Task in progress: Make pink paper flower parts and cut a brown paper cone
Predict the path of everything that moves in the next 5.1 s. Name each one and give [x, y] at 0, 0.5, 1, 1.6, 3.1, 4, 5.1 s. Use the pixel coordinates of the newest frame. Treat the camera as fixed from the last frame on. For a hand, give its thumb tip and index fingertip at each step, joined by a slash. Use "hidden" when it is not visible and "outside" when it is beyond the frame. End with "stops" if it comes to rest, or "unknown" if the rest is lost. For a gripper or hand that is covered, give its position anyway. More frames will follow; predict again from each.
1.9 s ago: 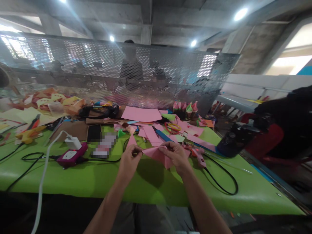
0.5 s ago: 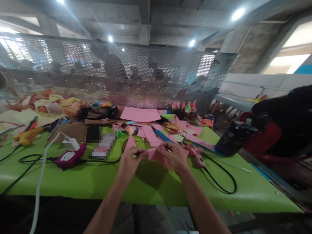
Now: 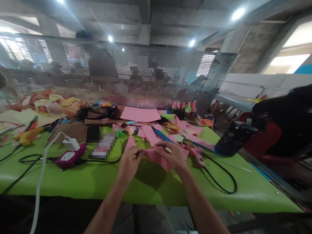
folded pink paper: [157, 157] [158, 159] [159, 161] [157, 161] [161, 168] [149, 154] [142, 149]
left hand: [143, 151]/[145, 152] [144, 151]/[147, 151] [143, 151]/[142, 146] [141, 151]/[142, 148] [145, 152]/[145, 152] [142, 151]/[142, 152] [142, 148]/[137, 146]
right hand: [156, 150]/[156, 146] [151, 150]/[151, 152] [153, 149]/[153, 151] [153, 149]/[152, 151] [145, 152]/[149, 151] [144, 155]/[144, 149] [144, 148]/[142, 149]

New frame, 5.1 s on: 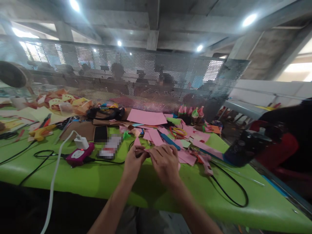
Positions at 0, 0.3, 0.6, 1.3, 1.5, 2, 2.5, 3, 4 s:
folded pink paper: [149, 152] [149, 152] [149, 152] [148, 152] [149, 152] [153, 151] [164, 170] [164, 170] [164, 158]
right hand: [151, 152]/[149, 152] [152, 151]/[149, 153] [152, 152]/[149, 152] [150, 153]/[148, 152] [150, 152]/[148, 152] [149, 152]/[150, 149] [149, 152]/[151, 152] [149, 151]/[150, 153] [160, 151]/[161, 153]

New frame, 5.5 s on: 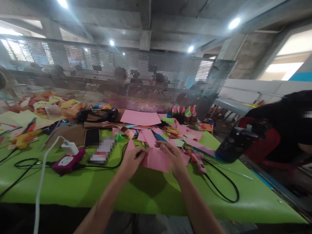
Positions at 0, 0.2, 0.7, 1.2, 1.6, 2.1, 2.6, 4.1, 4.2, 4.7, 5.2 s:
folded pink paper: [156, 159] [153, 153] [157, 160] [157, 162] [157, 161] [151, 161] [146, 157] [148, 162] stops
left hand: [146, 152]/[147, 156] [143, 149]/[141, 155] [147, 153]/[145, 160] [150, 153]/[150, 159] [148, 152]/[151, 155] [145, 150]/[147, 151] [144, 150]/[143, 149] [143, 154]/[146, 153] [143, 155]/[147, 154] stops
right hand: [160, 146]/[155, 145] [167, 150]/[160, 142] [160, 152]/[158, 151] [158, 154]/[153, 152] [157, 154]/[152, 151] [155, 155]/[148, 151] [156, 153]/[154, 152] [159, 151]/[157, 152] [157, 152]/[157, 154] [158, 149]/[160, 158] [164, 146]/[159, 153]

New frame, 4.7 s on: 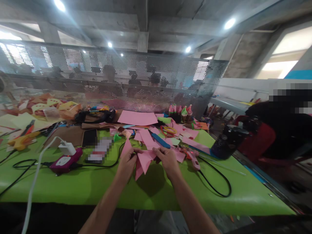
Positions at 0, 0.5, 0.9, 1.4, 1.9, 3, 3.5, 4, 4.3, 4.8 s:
left hand: [137, 155]/[142, 153] [136, 154]/[140, 152] [136, 154]/[140, 152] [135, 158]/[141, 149] [142, 153]/[140, 144] [137, 148]/[137, 149] [139, 150]/[139, 151] [142, 152]/[142, 153] stops
right hand: [153, 147]/[155, 156] [158, 144]/[154, 151] [154, 147]/[156, 151] [142, 163]/[142, 151] [148, 151]/[143, 149] [150, 150]/[151, 150] [151, 149]/[151, 150] [148, 151]/[148, 154] [149, 151]/[149, 154] [148, 152]/[149, 156]

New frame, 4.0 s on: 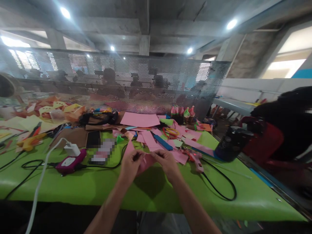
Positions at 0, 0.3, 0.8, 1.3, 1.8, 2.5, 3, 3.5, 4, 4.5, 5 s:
folded pink paper: [146, 161] [146, 160] [145, 160] [141, 154] [143, 159] [148, 159] [143, 157] [145, 160] [147, 165] [150, 169] [150, 170]
left hand: [145, 154]/[145, 155] [146, 154]/[145, 158] [145, 154]/[146, 156] [137, 149]/[136, 152] [144, 159]/[144, 159] [144, 157]/[141, 153] [144, 154]/[145, 155] [147, 156]/[148, 156] [148, 163]/[152, 162] [149, 169]/[153, 167] [152, 170]/[152, 173]
right hand: [151, 153]/[151, 156] [152, 153]/[152, 155] [150, 154]/[152, 158] [155, 149]/[154, 149] [149, 156]/[150, 154] [153, 152]/[154, 153] [150, 154]/[152, 156] [149, 156]/[152, 157] [148, 159]/[153, 159] [149, 157]/[152, 158] [156, 150]/[156, 150]

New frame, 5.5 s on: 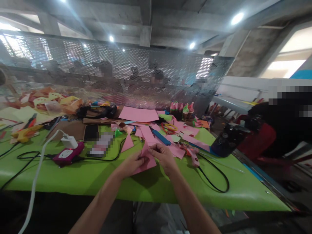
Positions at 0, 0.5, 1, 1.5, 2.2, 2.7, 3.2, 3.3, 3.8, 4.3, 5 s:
folded pink paper: [146, 159] [145, 156] [142, 151] [142, 154] [145, 151] [143, 146] [147, 142] [149, 142] [145, 145] [142, 152] [139, 153]
left hand: [149, 158]/[150, 160] [147, 154]/[148, 155] [144, 148]/[143, 149] [143, 149]/[143, 147] [148, 156]/[147, 154] [150, 152]/[148, 150] [148, 155]/[147, 156] [147, 156]/[147, 156] [140, 145]/[141, 144] [142, 150]/[140, 148] [138, 145]/[143, 152]
right hand: [149, 149]/[151, 152] [150, 146]/[151, 153] [147, 150]/[147, 149] [149, 151]/[148, 147] [153, 149]/[150, 145] [149, 149]/[147, 143] [154, 145]/[155, 139] [156, 144]/[157, 138] [151, 147]/[152, 139] [149, 151]/[148, 145] [150, 150]/[146, 149]

